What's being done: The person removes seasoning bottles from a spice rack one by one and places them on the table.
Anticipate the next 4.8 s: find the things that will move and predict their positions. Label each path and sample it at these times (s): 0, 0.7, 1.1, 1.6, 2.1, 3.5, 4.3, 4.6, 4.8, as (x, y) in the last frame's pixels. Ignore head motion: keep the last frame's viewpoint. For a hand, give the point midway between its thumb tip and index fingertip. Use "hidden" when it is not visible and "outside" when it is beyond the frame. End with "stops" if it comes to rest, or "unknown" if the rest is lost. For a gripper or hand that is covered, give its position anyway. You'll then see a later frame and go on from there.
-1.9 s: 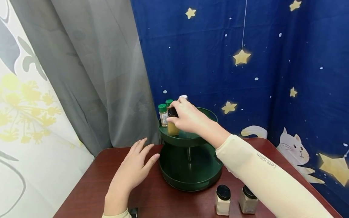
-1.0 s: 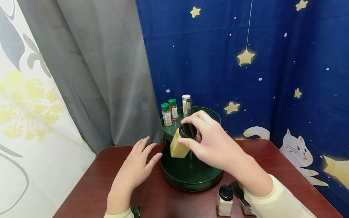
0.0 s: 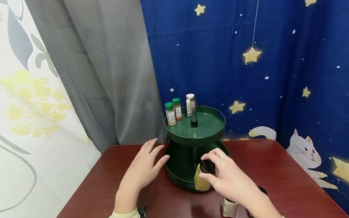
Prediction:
black-lidded jar of yellow spice: (204, 176) (205, 194) (207, 198) (206, 201) stops
right hand: (196, 169) (197, 188) (200, 193) (199, 195) (198, 196) stops

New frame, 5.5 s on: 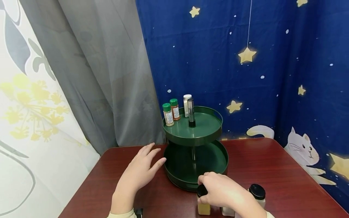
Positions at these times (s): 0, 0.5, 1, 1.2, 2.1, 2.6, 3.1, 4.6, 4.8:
right hand: (197, 197) (197, 196) (197, 192) (197, 180) (186, 140) (192, 142) (197, 140) (210, 110) (209, 110)

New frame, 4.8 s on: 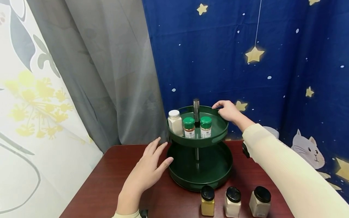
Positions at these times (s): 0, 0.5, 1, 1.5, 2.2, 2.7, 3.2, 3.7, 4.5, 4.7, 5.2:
green-capped bottle of tan seasoning: (206, 128) (206, 128) (206, 128) (205, 128) (208, 128) (209, 126) (210, 118) (201, 146) (187, 189) (189, 192) (189, 199)
right hand: (214, 110) (213, 105) (204, 108) (199, 121) (203, 123) (206, 122) (204, 109) (193, 136) (178, 186) (180, 188) (181, 195)

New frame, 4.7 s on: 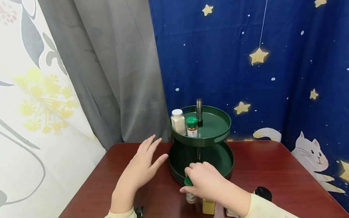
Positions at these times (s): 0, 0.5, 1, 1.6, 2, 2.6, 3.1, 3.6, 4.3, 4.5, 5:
green-capped bottle of tan seasoning: (190, 190) (190, 198) (187, 198) stops
right hand: (182, 186) (183, 193) (179, 193) (179, 196) (181, 190) (183, 156) (187, 124) (183, 121) (185, 123) (187, 122) (192, 125)

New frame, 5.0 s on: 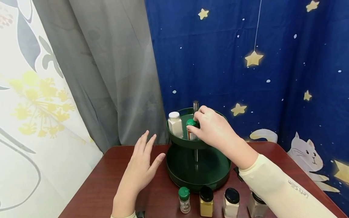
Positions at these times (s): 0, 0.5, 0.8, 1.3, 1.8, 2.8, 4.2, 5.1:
green-capped bottle of red seasoning: (192, 130) (189, 129) (191, 129) (190, 129) (190, 129) (190, 130) (189, 124) (166, 189)
right hand: (189, 127) (185, 126) (188, 128) (186, 127) (185, 127) (185, 126) (183, 115) (159, 184)

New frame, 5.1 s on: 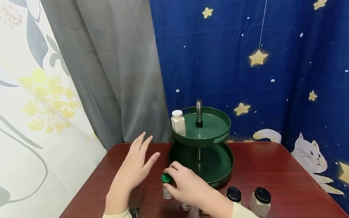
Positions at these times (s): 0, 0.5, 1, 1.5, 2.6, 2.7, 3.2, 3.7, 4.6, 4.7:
green-capped bottle of red seasoning: (167, 187) (169, 196) stops
right hand: (161, 182) (164, 193) (161, 192) (159, 194) (165, 152) (167, 139) (171, 113) (171, 111) (173, 118) (175, 117)

